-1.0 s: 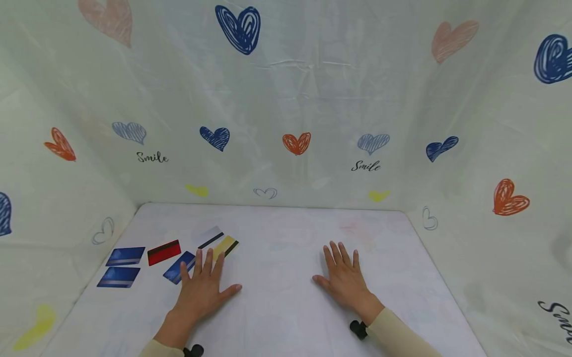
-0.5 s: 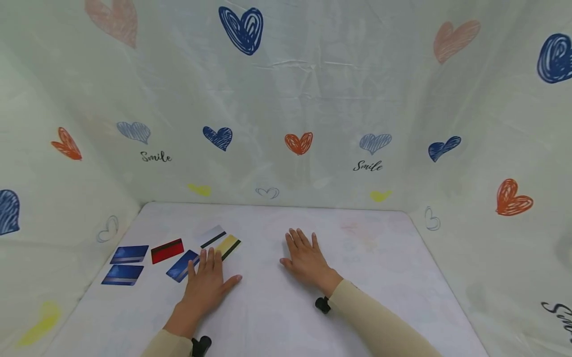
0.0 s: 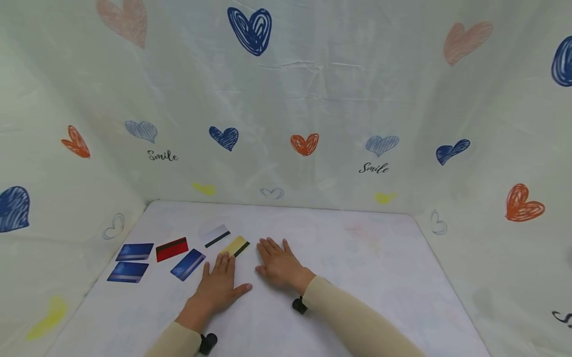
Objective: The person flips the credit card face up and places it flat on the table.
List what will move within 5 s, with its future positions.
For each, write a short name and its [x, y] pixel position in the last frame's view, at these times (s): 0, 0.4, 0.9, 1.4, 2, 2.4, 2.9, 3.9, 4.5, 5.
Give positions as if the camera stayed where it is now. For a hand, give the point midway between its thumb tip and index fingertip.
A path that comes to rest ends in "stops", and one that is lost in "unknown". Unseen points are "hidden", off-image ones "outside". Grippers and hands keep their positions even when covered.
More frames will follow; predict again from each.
yellow credit card: [235, 248] [254, 252] [277, 256] [291, 262] stops
left hand: [237, 275] [253, 281] [273, 283] [285, 288] [284, 284] [280, 269] [280, 268] [280, 268] [280, 266] [283, 261]
right hand: [254, 258] [260, 266] [283, 274] [297, 285] [300, 283] [300, 267] [299, 266] [300, 269] [298, 268] [297, 265]

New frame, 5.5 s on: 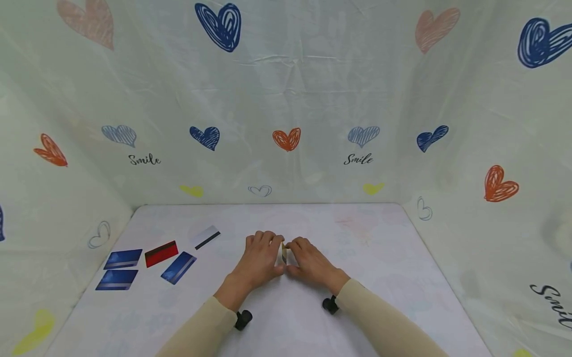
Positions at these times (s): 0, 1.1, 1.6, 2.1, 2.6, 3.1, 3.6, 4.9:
left hand: [280, 255] [278, 258] [273, 257] [274, 258] [273, 259] [273, 258] [274, 257] [282, 278]
right hand: [283, 260] [281, 261] [283, 257] [284, 257] [290, 258] [293, 256] [295, 255] [290, 271]

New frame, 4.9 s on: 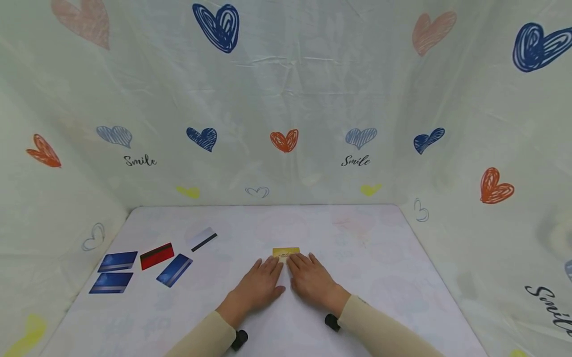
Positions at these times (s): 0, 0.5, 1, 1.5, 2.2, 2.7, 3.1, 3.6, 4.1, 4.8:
yellow credit card: [286, 255] [293, 251] [302, 249] [312, 249] [322, 247] [333, 246] stops
silver-white credit card: [203, 239] [203, 239] [203, 239] [203, 239] [203, 239] [203, 239] [203, 239] [205, 238] [212, 238] [248, 250]
left hand: [280, 279] [289, 275] [298, 274] [306, 274] [311, 274] unknown
right hand: [287, 273] [295, 270] [303, 267] [314, 267] [318, 263] [329, 262] stops

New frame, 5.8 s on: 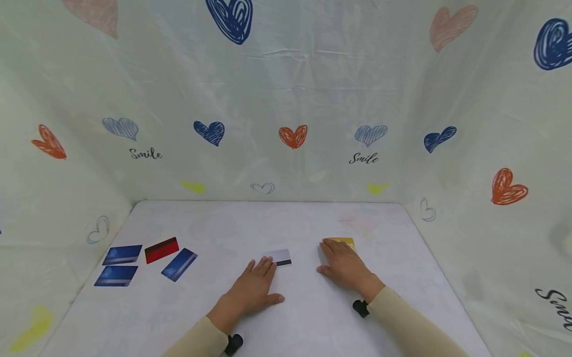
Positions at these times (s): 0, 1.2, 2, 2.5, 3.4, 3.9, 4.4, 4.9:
left hand: [276, 284] [264, 266] [264, 267] [264, 265] [270, 257] [273, 257] [273, 261] [262, 256]
right hand: [318, 259] [284, 262] [284, 263] [284, 262] [277, 261] [276, 261] [272, 263] [277, 261]

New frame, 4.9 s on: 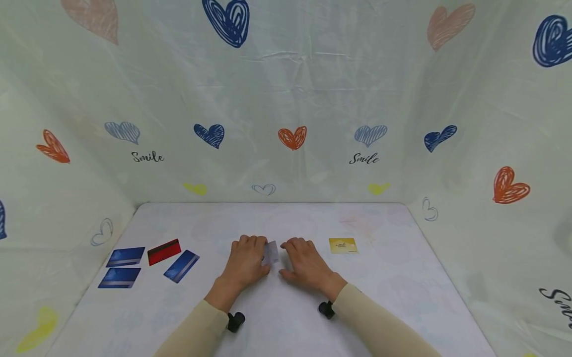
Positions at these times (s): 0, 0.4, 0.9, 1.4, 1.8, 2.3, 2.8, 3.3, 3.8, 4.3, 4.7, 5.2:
silver-white credit card: [270, 253] [273, 255] [275, 257] [275, 257] [276, 258] [275, 259] [276, 260] [277, 259] [284, 260] [297, 262] [307, 265] [313, 264]
left hand: [263, 256] [263, 258] [266, 260] [261, 260] [261, 263] [261, 262] [263, 271] [269, 282] [276, 285] [290, 288] [298, 290] [304, 291]
right hand: [278, 262] [279, 257] [279, 259] [283, 259] [285, 260] [284, 259] [283, 265] [280, 274] [287, 277] [298, 279] [306, 282] [312, 283]

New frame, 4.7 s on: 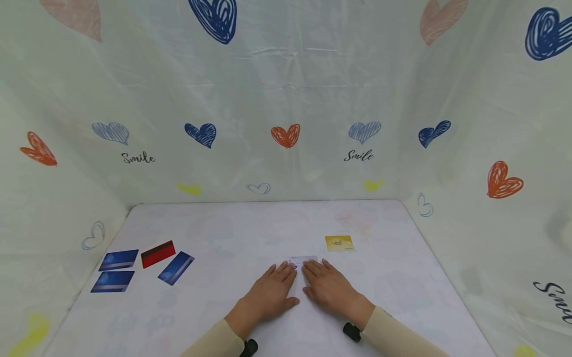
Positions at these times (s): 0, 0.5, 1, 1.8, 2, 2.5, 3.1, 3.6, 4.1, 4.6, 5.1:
silver-white credit card: [303, 264] [309, 263] [316, 262] [339, 263] stops
blue credit card: [176, 268] [176, 268] [176, 268] [176, 268] [176, 268] [176, 268] [176, 268] [174, 265] [179, 265] [196, 259] [225, 257]
left hand: [295, 289] [300, 290] [307, 290] [328, 290] unknown
right hand: [302, 281] [308, 282] [315, 281] [338, 281] stops

